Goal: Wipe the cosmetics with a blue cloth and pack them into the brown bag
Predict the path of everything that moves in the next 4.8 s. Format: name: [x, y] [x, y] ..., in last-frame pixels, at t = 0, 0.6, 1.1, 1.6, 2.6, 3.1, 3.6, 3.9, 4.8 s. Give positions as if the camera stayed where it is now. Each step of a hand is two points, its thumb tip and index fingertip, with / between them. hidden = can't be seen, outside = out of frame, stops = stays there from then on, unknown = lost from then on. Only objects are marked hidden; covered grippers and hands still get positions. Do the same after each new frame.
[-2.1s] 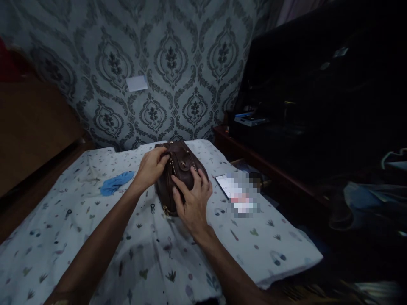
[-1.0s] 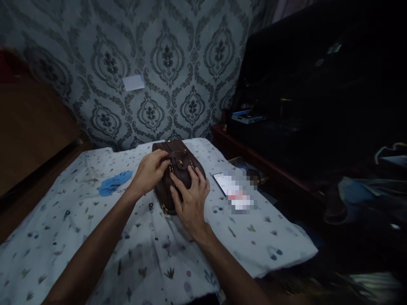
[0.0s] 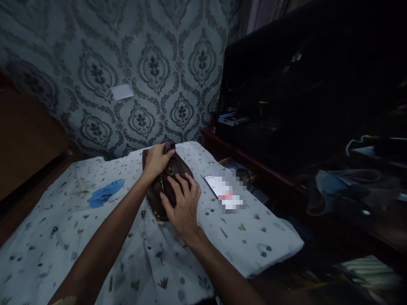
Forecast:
left hand: [173, 151]/[170, 156] [176, 152]/[169, 158] [175, 152]/[169, 158] [178, 155]/[171, 160] [158, 170]/[156, 169] [158, 167]/[153, 172] [163, 177]/[162, 179] [179, 198]/[185, 190] [176, 184]/[180, 178]
right hand: [166, 192]/[167, 177] [166, 192]/[166, 179] [178, 189]/[176, 182] [177, 188]/[176, 179] [163, 196]/[159, 184] [163, 196]/[159, 184] [192, 181]/[193, 173] [193, 179]/[193, 175] [187, 177]/[189, 167]

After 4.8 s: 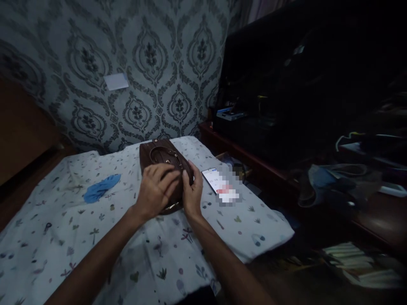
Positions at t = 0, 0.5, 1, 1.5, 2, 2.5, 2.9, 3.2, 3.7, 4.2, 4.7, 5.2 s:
left hand: [175, 178]/[179, 172] [171, 153]/[173, 155] [175, 157]/[177, 160] [157, 158]/[155, 150] [156, 158]/[156, 155] [158, 164]/[162, 160] [155, 164]/[162, 155] [172, 160]/[177, 149] [176, 159]/[175, 163] [184, 165]/[182, 170] [157, 165]/[158, 155] [160, 169]/[161, 167]
right hand: [186, 171]/[188, 161] [187, 173]/[182, 163] [183, 172]/[181, 164] [171, 181]/[187, 162] [162, 185]/[187, 163] [163, 184]/[187, 163] [174, 180]/[190, 163] [183, 176]/[192, 167] [188, 177]/[190, 167] [187, 177]/[190, 167] [165, 184]/[193, 167] [164, 186]/[193, 167]

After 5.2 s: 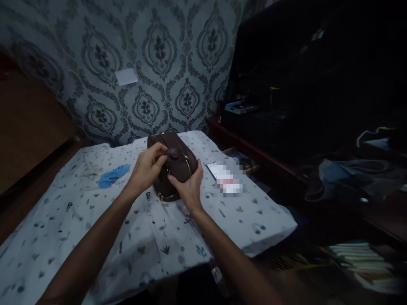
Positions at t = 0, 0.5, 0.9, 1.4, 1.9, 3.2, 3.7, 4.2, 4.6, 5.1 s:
left hand: [166, 158]/[167, 156] [166, 165]/[166, 165] [167, 165]/[165, 164] [169, 167]/[165, 166] [161, 162]/[162, 161] [167, 176]/[162, 185] [166, 178]/[163, 186] [183, 159]/[182, 158] [182, 154]/[183, 153] [183, 155]/[184, 156]
right hand: [169, 174]/[198, 159] [169, 175]/[197, 158] [172, 182]/[197, 159] [173, 180]/[198, 159] [174, 180]/[197, 159] [174, 177]/[198, 159] [181, 176]/[196, 158] [187, 174]/[196, 158] [187, 174]/[196, 159] [190, 171]/[196, 158]

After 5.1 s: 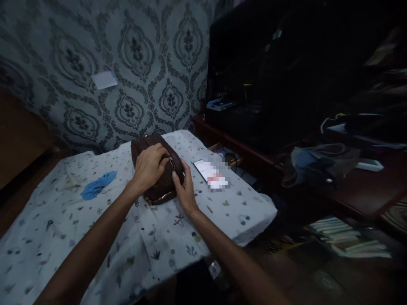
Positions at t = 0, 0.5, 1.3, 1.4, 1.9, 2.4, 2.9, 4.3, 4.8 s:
left hand: [166, 157]/[168, 158] [166, 156]/[168, 157] [165, 158]/[166, 160] [166, 158]/[166, 160] [165, 159]/[166, 160] [167, 163]/[169, 164] [168, 163]/[170, 165] stops
right hand: [174, 172]/[180, 158] [174, 173]/[170, 163] [173, 174]/[171, 160] [173, 174]/[171, 160] [174, 174]/[170, 161] [175, 175]/[172, 162] [176, 176]/[171, 165] [175, 178]/[173, 168] [177, 176]/[176, 170]

